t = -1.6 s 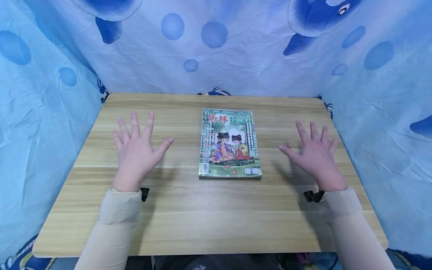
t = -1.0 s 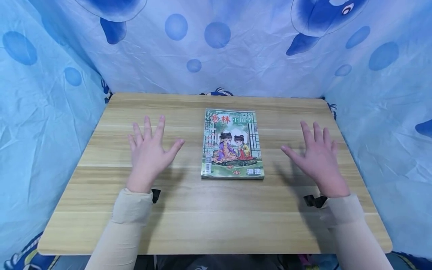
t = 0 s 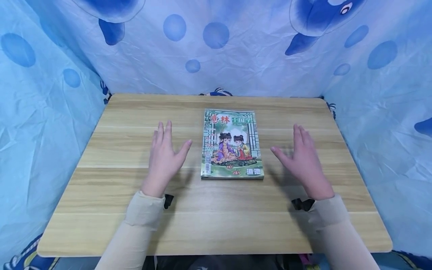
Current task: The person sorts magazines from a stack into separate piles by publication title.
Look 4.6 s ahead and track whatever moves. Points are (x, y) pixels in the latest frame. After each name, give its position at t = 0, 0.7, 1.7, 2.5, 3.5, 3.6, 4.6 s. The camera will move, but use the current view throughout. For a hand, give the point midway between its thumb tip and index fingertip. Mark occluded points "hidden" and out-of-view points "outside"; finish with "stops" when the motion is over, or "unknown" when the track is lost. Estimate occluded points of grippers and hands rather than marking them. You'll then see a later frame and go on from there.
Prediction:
green illustrated Yilin magazine: (232, 143) (232, 143) (232, 143) (231, 142) (236, 142) (237, 140) (275, 140)
left hand: (175, 131) (185, 135) (198, 143) (202, 148) (207, 144) (208, 142) (243, 139)

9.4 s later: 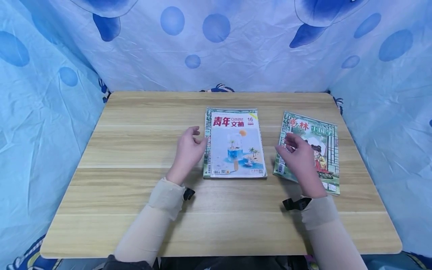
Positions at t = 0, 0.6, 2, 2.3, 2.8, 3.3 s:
white Youth Digest magazine: (237, 143) (237, 143) (239, 143) (240, 142) (239, 139) (229, 136)
left hand: (199, 132) (206, 137) (212, 138) (216, 137) (214, 134) (204, 134)
right hand: (279, 139) (269, 142) (258, 145) (258, 146) (258, 143) (247, 137)

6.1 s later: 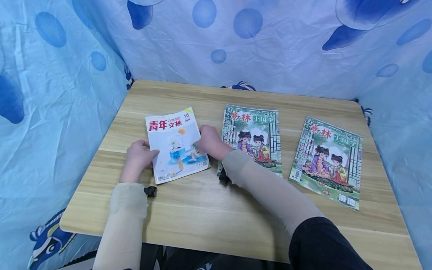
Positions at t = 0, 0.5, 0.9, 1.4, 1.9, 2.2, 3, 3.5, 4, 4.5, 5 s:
left hand: (149, 149) (147, 150) (146, 140) (168, 127) (193, 125) (201, 126) (211, 127) (216, 130) (218, 133) (222, 136) (223, 137)
right hand: (192, 140) (192, 141) (192, 133) (216, 125) (254, 127) (271, 130) (283, 135) (281, 138) (278, 140) stops

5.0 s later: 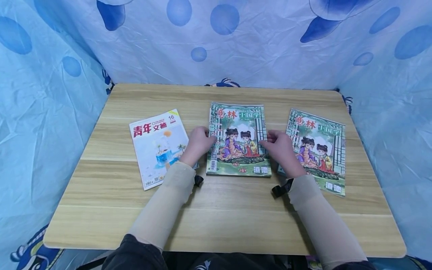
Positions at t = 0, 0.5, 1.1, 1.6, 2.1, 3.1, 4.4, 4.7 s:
green illustrated Yilin magazine: (238, 138) (241, 137) (242, 134) (255, 132) (278, 134) (325, 148) (323, 154) (323, 154)
left hand: (209, 135) (213, 131) (214, 126) (225, 126) (248, 125) (293, 132) (288, 147) (288, 146)
right hand: (262, 136) (261, 136) (262, 136) (279, 134) (300, 138) (345, 154) (343, 162) (347, 160)

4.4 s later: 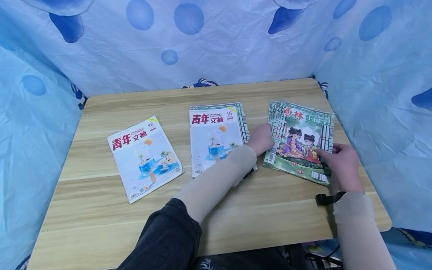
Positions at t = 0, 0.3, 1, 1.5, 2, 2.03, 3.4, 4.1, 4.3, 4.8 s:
left hand: (270, 139) (270, 139) (257, 116) (211, 109) (176, 116) (175, 117) (186, 141) (191, 137) stops
right hand: (323, 147) (326, 145) (316, 127) (293, 121) (273, 120) (272, 120) (239, 132) (236, 134) stops

